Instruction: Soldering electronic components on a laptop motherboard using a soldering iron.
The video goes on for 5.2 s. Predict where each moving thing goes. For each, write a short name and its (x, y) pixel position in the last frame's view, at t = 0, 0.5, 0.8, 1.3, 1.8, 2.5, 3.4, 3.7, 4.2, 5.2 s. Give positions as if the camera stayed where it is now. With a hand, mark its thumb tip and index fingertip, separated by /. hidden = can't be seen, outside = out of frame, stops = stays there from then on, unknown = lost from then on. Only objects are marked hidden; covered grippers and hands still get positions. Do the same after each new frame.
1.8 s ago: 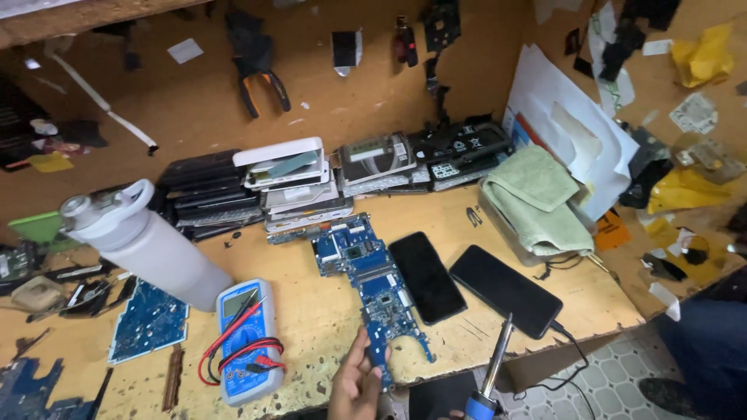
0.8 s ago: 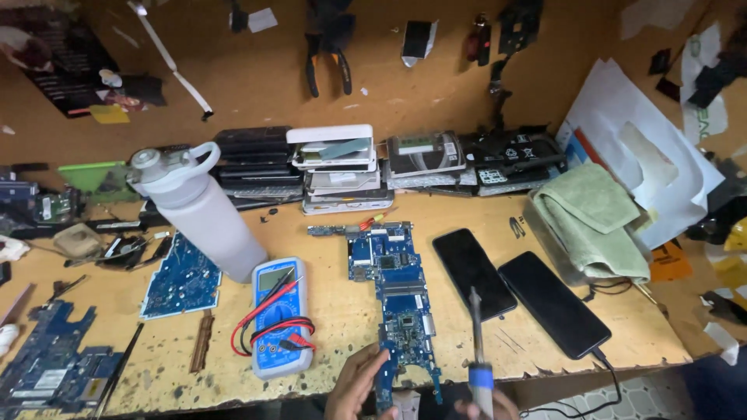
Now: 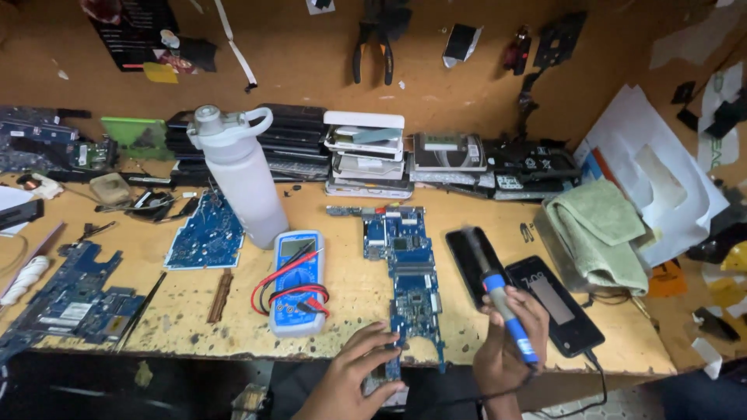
long blue laptop motherboard: (412, 275) (415, 275) (415, 275) (415, 275) (415, 275) (415, 275) (415, 275) (416, 271) (418, 295) (424, 292)
blue and grey soldering iron: (496, 289) (489, 302) (482, 309) (487, 324) (486, 320) (480, 321) (498, 294) (475, 300) (482, 300) (486, 299)
right hand: (496, 320)/(500, 304) (507, 316)/(513, 307) (501, 328)/(510, 320) (509, 345)/(519, 341) (514, 331)/(525, 325) (504, 325)/(521, 330) (482, 310)/(498, 330) (479, 313)/(501, 319) (490, 313)/(512, 317) (489, 321)/(510, 319)

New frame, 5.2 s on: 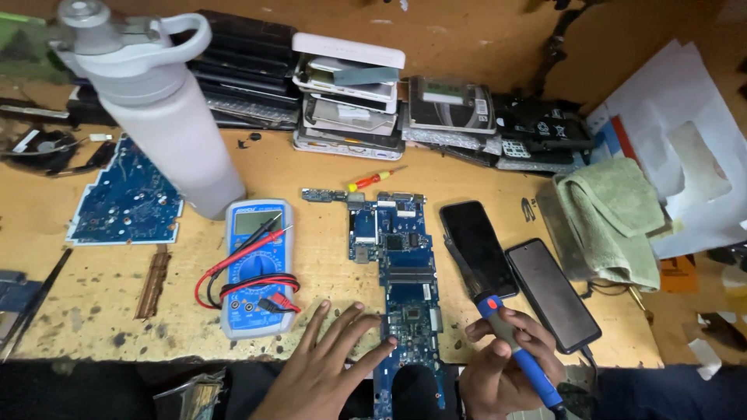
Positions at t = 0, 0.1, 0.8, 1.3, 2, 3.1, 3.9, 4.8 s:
long blue laptop motherboard: (409, 281) (407, 278) (395, 253) stops
blue and grey soldering iron: (495, 314) (489, 314) (478, 322) (470, 330) (468, 337) (450, 319) stops
left hand: (386, 416)/(399, 342) (385, 416)/(394, 340) (381, 355)/(368, 314) (375, 317)/(369, 290) (368, 316)/(369, 299) (357, 314)/(362, 293) (363, 393)/(363, 351) (362, 400)/(367, 357)
right hand: (500, 346)/(522, 340) (501, 346)/(521, 342) (517, 343)/(518, 333) (519, 349)/(546, 339) (491, 331)/(487, 352) (496, 300)/(468, 335) (494, 305)/(500, 319) (493, 295)/(484, 328)

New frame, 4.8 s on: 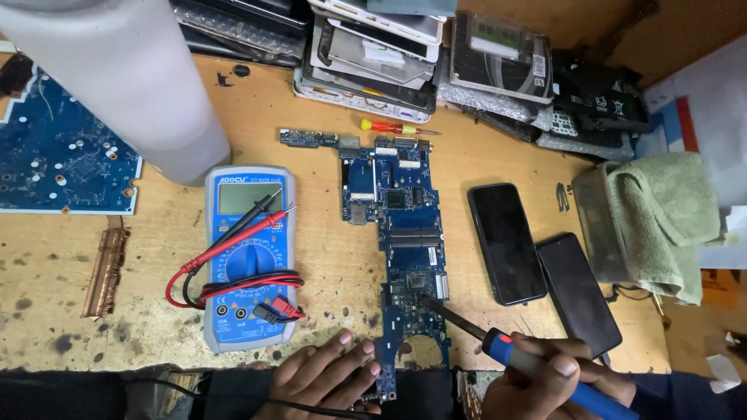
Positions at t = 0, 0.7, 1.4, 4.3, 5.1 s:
blue and grey soldering iron: (507, 350) (510, 348) (514, 340) (531, 384) (527, 389)
right hand: (572, 339)/(543, 365) (575, 340)/(555, 364) (630, 374)/(649, 286) (591, 386)/(587, 398) (589, 391)/(580, 402)

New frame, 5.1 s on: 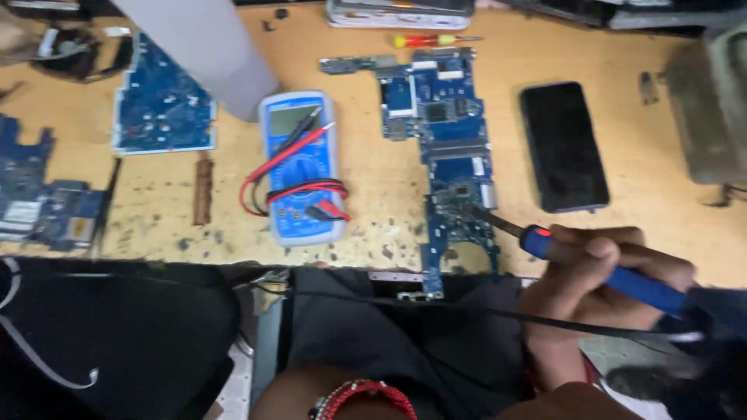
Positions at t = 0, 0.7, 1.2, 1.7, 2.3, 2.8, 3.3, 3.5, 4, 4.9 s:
blue and grey soldering iron: (545, 244) (537, 247) (536, 237) (537, 225) (560, 221) (543, 218) (538, 241) (534, 235) (548, 219) (534, 226)
right hand: (609, 233)/(606, 254) (603, 239)/(607, 250) (598, 235)/(601, 254) (589, 223)/(603, 237) (612, 204)/(619, 230) (600, 205)/(620, 228) (601, 236)/(615, 250) (590, 239)/(614, 246) (611, 205)/(615, 229) (600, 228)/(614, 243)

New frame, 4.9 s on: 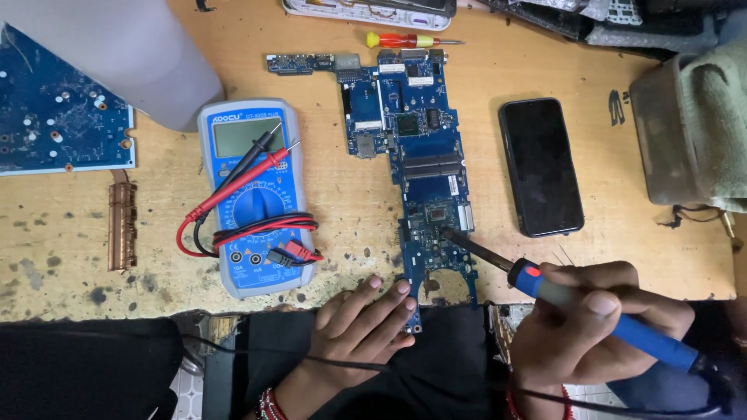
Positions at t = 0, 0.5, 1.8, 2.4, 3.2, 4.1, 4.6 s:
blue and grey soldering iron: (535, 281) (526, 287) (534, 288) (529, 288) (540, 278) (546, 268) (547, 265)
left hand: (411, 339)/(410, 301) (409, 341)/(411, 301) (395, 336)/(410, 301) (417, 352)/(411, 300) (410, 340)/(406, 295) stops
right hand: (614, 299)/(616, 302) (584, 303)/(599, 304) (587, 330)/(592, 317) (579, 316)/(587, 321) (594, 312)/(616, 309) (602, 294)/(621, 286) (604, 290)/(616, 280)

